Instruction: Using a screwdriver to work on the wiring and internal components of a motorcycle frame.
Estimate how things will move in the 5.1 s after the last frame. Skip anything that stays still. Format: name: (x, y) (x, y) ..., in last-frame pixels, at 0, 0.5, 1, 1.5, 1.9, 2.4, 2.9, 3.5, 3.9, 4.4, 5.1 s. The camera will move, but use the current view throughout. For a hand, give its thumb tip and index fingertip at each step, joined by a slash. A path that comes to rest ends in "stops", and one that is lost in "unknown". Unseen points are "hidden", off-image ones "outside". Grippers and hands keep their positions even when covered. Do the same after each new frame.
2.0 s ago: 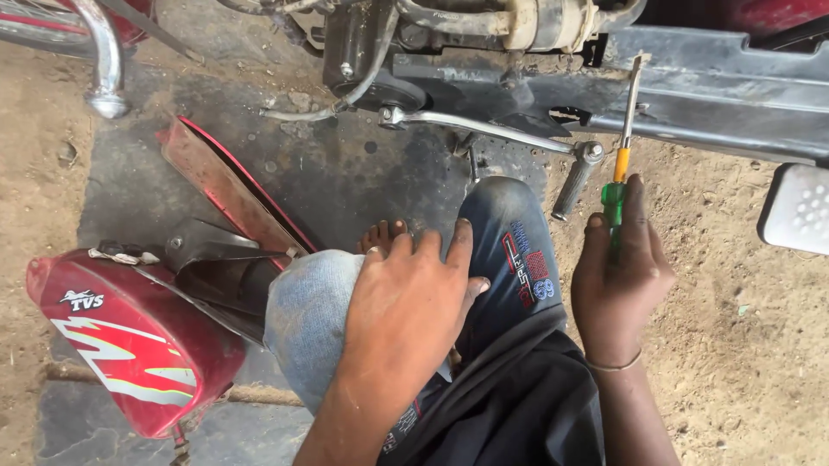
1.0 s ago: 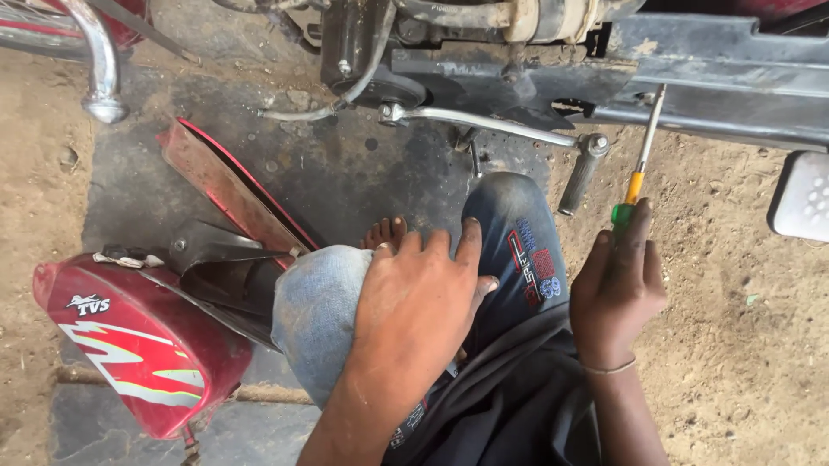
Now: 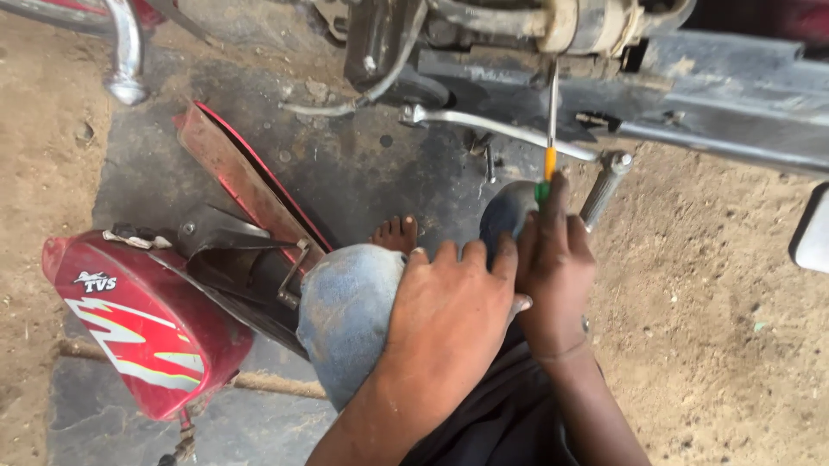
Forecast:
screwdriver with green and orange handle: (551, 162) (605, 156) (572, 150) (586, 159) (579, 182) (595, 150) (532, 176) (518, 165) (537, 157) (546, 153) (534, 160)
left hand: (520, 301)/(500, 235) (504, 293)/(488, 236) (491, 248)/(467, 224) (499, 249)/(477, 221) (495, 244)/(484, 224) (508, 248)/(490, 229) (501, 254)/(499, 235) (488, 267)/(485, 254) (486, 262)/(485, 247) (485, 251)/(482, 228) (485, 249)/(483, 216)
right hand: (546, 214)/(575, 170) (583, 211)/(618, 160) (563, 218)/(596, 160) (572, 220)/(617, 164) (565, 228)/(592, 181) (573, 211)/(602, 159) (528, 227)/(556, 177) (530, 220)/(543, 164) (531, 214)/(557, 161) (535, 212)/(561, 162) (543, 215)/(565, 165)

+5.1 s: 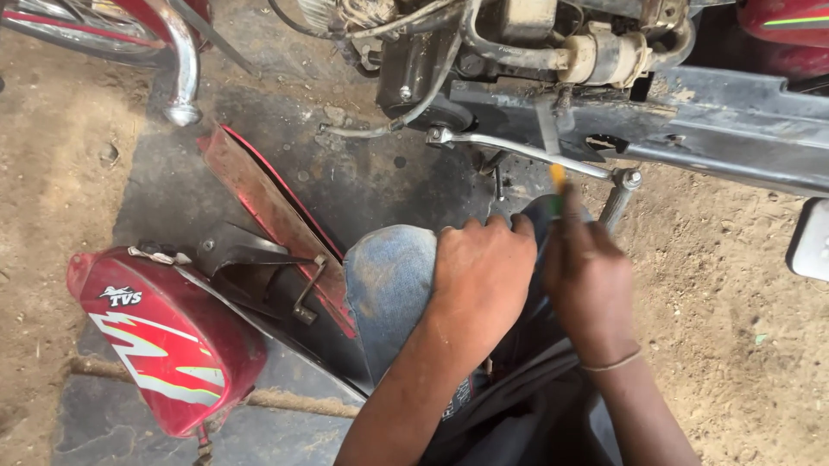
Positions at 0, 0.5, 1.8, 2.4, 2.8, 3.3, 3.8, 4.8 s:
screwdriver with green and orange handle: (557, 176) (592, 171) (545, 163) (499, 169) (510, 170) (523, 166) (530, 152) (505, 182)
left hand: (513, 257)/(511, 227) (516, 259)/(514, 242) (478, 246)/(476, 231) (489, 256)/(484, 239) (490, 255)/(486, 242) (504, 256)/(497, 241) (496, 267)/(491, 250) (518, 242)/(503, 229)
right hand: (567, 226)/(587, 180) (574, 222)/(586, 177) (523, 224)/(542, 170) (515, 233)/(524, 173) (517, 229)/(531, 173) (523, 235)/(541, 171) (522, 219)/(534, 160) (514, 249)/(521, 215)

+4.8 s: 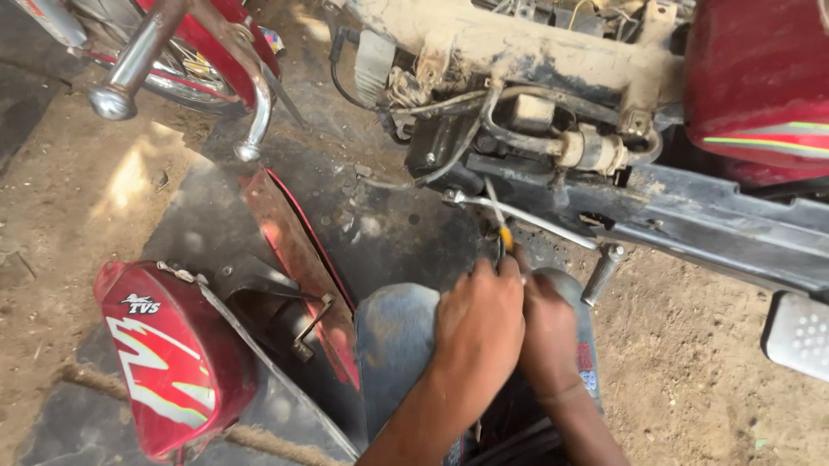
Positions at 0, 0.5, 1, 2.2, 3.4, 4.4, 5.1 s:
screwdriver with green and orange handle: (506, 238) (516, 232) (531, 226) (509, 121) (471, 112) (485, 116) (493, 117)
left hand: (513, 284)/(501, 273) (476, 323)/(459, 290) (422, 296)/(421, 285) stops
right hand: (509, 299)/(518, 268) (521, 275)/(531, 248) (530, 266)/(559, 229) (538, 168)/(534, 144) (509, 155)/(494, 123) (517, 163)/(504, 134) (526, 156)/(517, 128)

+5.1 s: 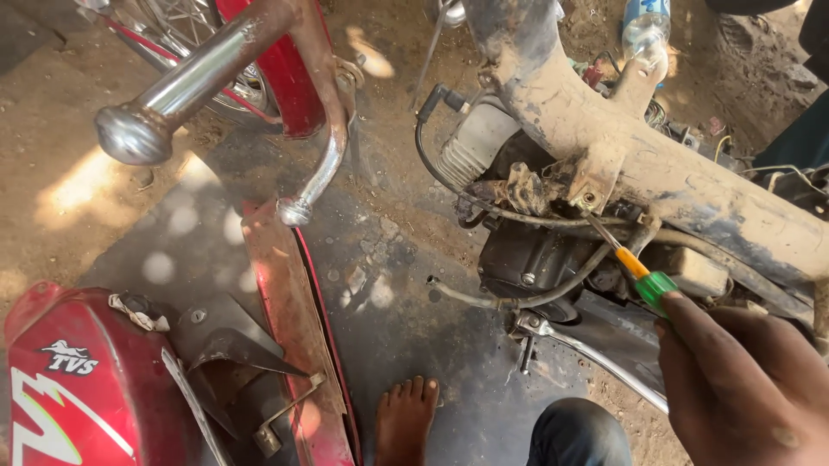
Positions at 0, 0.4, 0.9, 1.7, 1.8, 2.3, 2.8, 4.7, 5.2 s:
screwdriver with green and orange handle: (631, 263) (621, 261) (627, 266) (652, 264) (646, 258) (632, 265) (629, 267) hidden hidden
right hand: (669, 329)/(675, 295) (656, 328)/(659, 290) (659, 333)/(661, 299) (675, 340)/(678, 311) (685, 343)/(693, 309) (667, 340)/(670, 303) (660, 338)/(663, 302) unknown

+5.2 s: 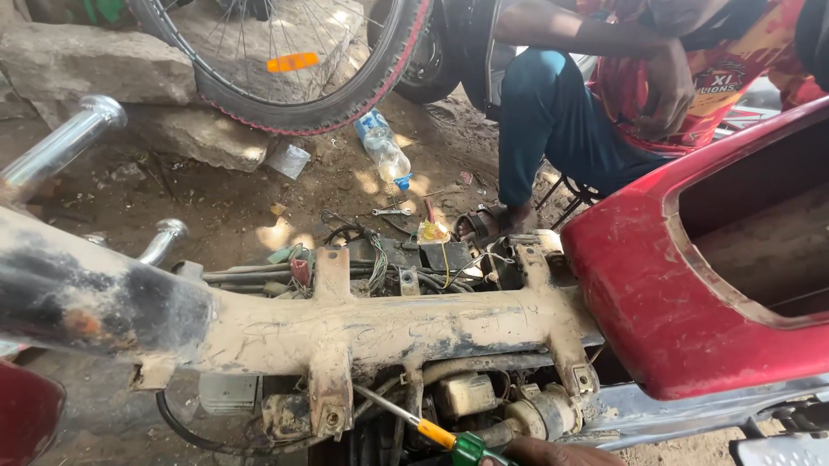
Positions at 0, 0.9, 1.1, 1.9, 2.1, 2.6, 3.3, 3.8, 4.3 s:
screwdriver with green and orange handle: hidden (523, 418) (499, 399) (492, 404) (499, 400) (475, 418) (498, 412) (494, 410) (490, 408)

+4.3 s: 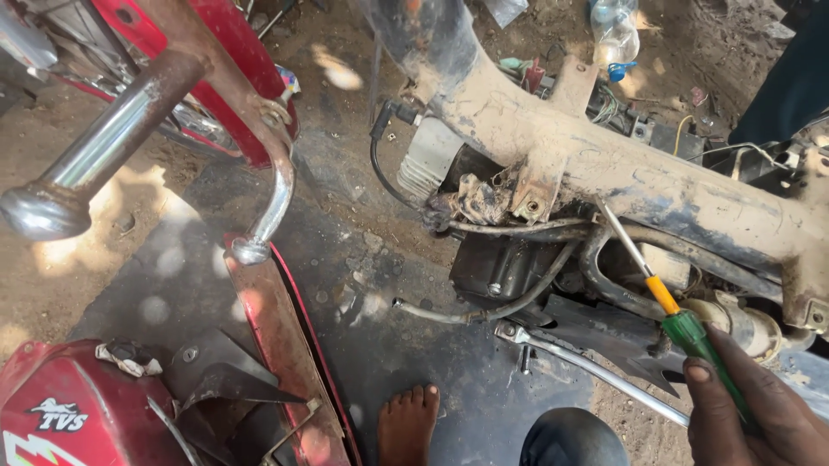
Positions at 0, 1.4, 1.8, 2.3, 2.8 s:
screwdriver with green and orange handle: (662, 295) (665, 295) (662, 296) (646, 290) (630, 282)
right hand: (696, 364)/(718, 332) (698, 368)/(720, 337) (696, 371)/(713, 335) (685, 362)/(702, 322) (668, 355)/(690, 321)

